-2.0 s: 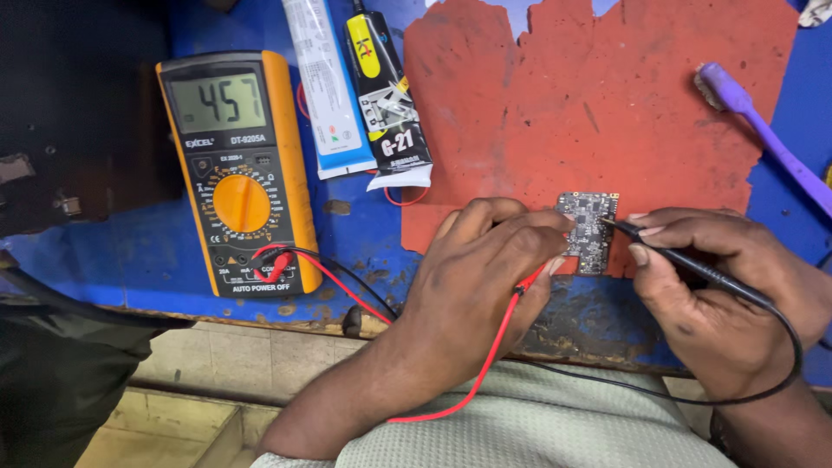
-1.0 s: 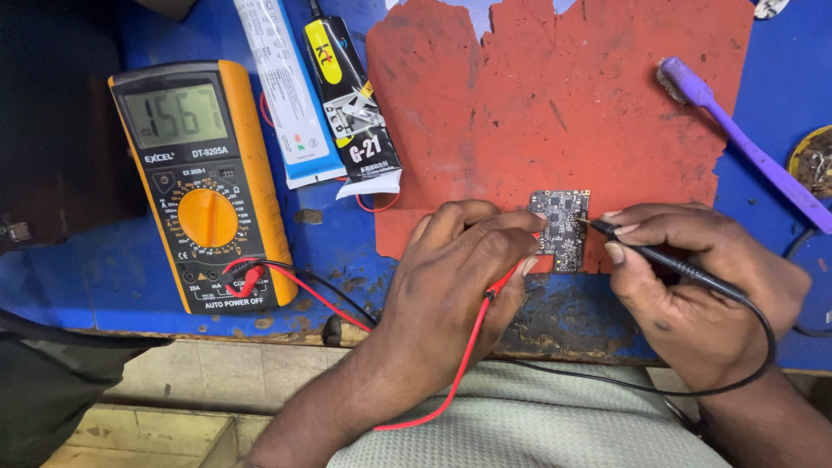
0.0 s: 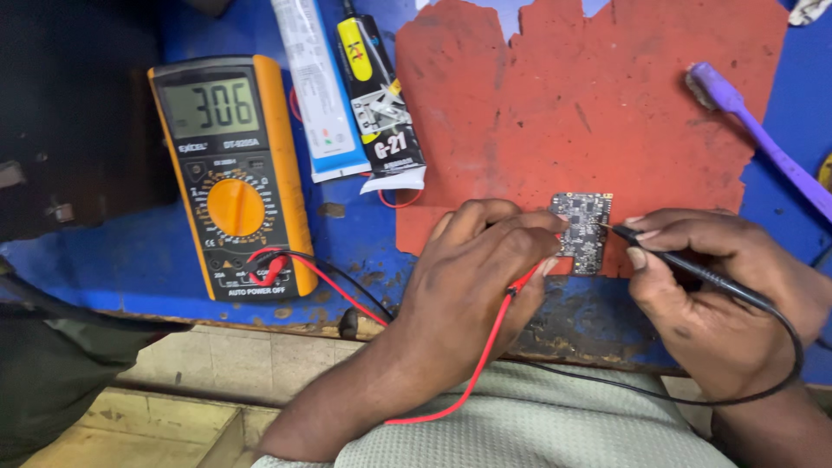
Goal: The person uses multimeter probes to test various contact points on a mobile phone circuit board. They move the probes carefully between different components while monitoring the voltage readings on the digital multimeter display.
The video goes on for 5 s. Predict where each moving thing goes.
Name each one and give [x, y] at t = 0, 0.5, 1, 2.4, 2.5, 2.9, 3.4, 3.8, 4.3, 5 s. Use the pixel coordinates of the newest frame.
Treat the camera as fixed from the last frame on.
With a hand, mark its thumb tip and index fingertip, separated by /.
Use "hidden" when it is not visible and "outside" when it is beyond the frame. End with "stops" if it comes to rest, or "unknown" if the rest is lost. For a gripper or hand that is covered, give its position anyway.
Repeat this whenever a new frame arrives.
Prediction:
red multimeter probe: [524, 277] [522, 279] [522, 275] [544, 258] stops
left hand: [544, 273]/[555, 245] [543, 273]/[554, 245] [551, 271]/[553, 247] [561, 261]/[574, 229] [563, 263]/[574, 231] [563, 262]/[575, 232] [566, 261]/[575, 235] [570, 260]/[574, 234] [566, 261]/[574, 234] [563, 258]/[571, 232]
right hand: [636, 266]/[640, 244] [633, 256]/[651, 241] [639, 240]/[677, 239] [628, 252]/[655, 236] [626, 252]/[652, 236] [623, 251]/[652, 237] [625, 253]/[654, 240] [627, 252]/[652, 240] [624, 254]/[656, 241] [623, 249]/[653, 234]

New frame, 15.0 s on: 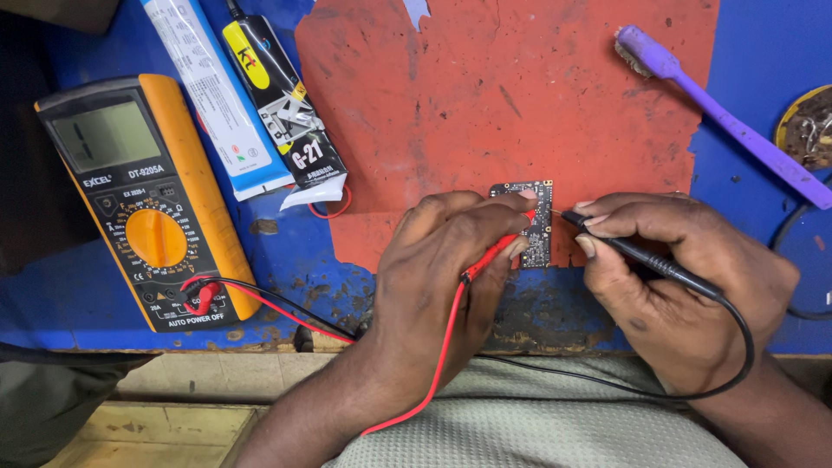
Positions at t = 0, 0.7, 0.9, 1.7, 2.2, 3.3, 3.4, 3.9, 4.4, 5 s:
left hand: [517, 247]/[520, 217] [521, 248]/[523, 219] [519, 249]/[525, 219] [517, 255]/[520, 227] [518, 255]/[521, 227] [517, 259]/[523, 228] [518, 258]/[524, 223] [513, 259]/[522, 226] [518, 255]/[516, 235] [517, 259]/[517, 233]
right hand: [582, 238]/[609, 220] [581, 239]/[610, 222] [581, 236]/[611, 222] [584, 237]/[613, 220] [584, 239]/[610, 218] [589, 238]/[627, 219] [587, 238]/[626, 220] [590, 242]/[621, 223] stops

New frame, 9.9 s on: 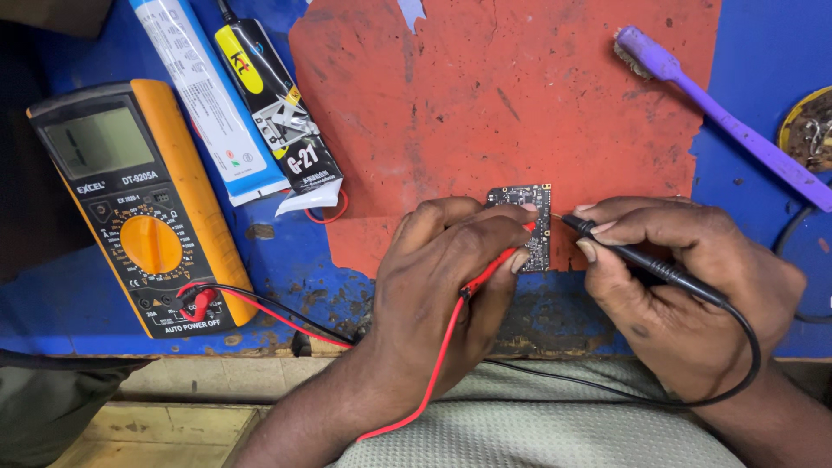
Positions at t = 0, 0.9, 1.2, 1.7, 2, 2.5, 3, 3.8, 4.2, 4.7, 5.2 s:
red multimeter probe: [490, 269] [484, 268] [474, 272] [472, 269] [470, 269] [472, 268] [472, 268] [489, 280] [487, 281] [483, 279] [478, 275]
left hand: [516, 258]/[520, 234] [514, 255]/[516, 238] [512, 257]/[506, 244] [513, 257]/[506, 241] [511, 255]/[504, 241] [515, 256]/[504, 242] [515, 256]/[505, 244] [518, 273]/[518, 250] [520, 274]/[521, 253] [516, 273]/[520, 249] [513, 265]/[514, 246]

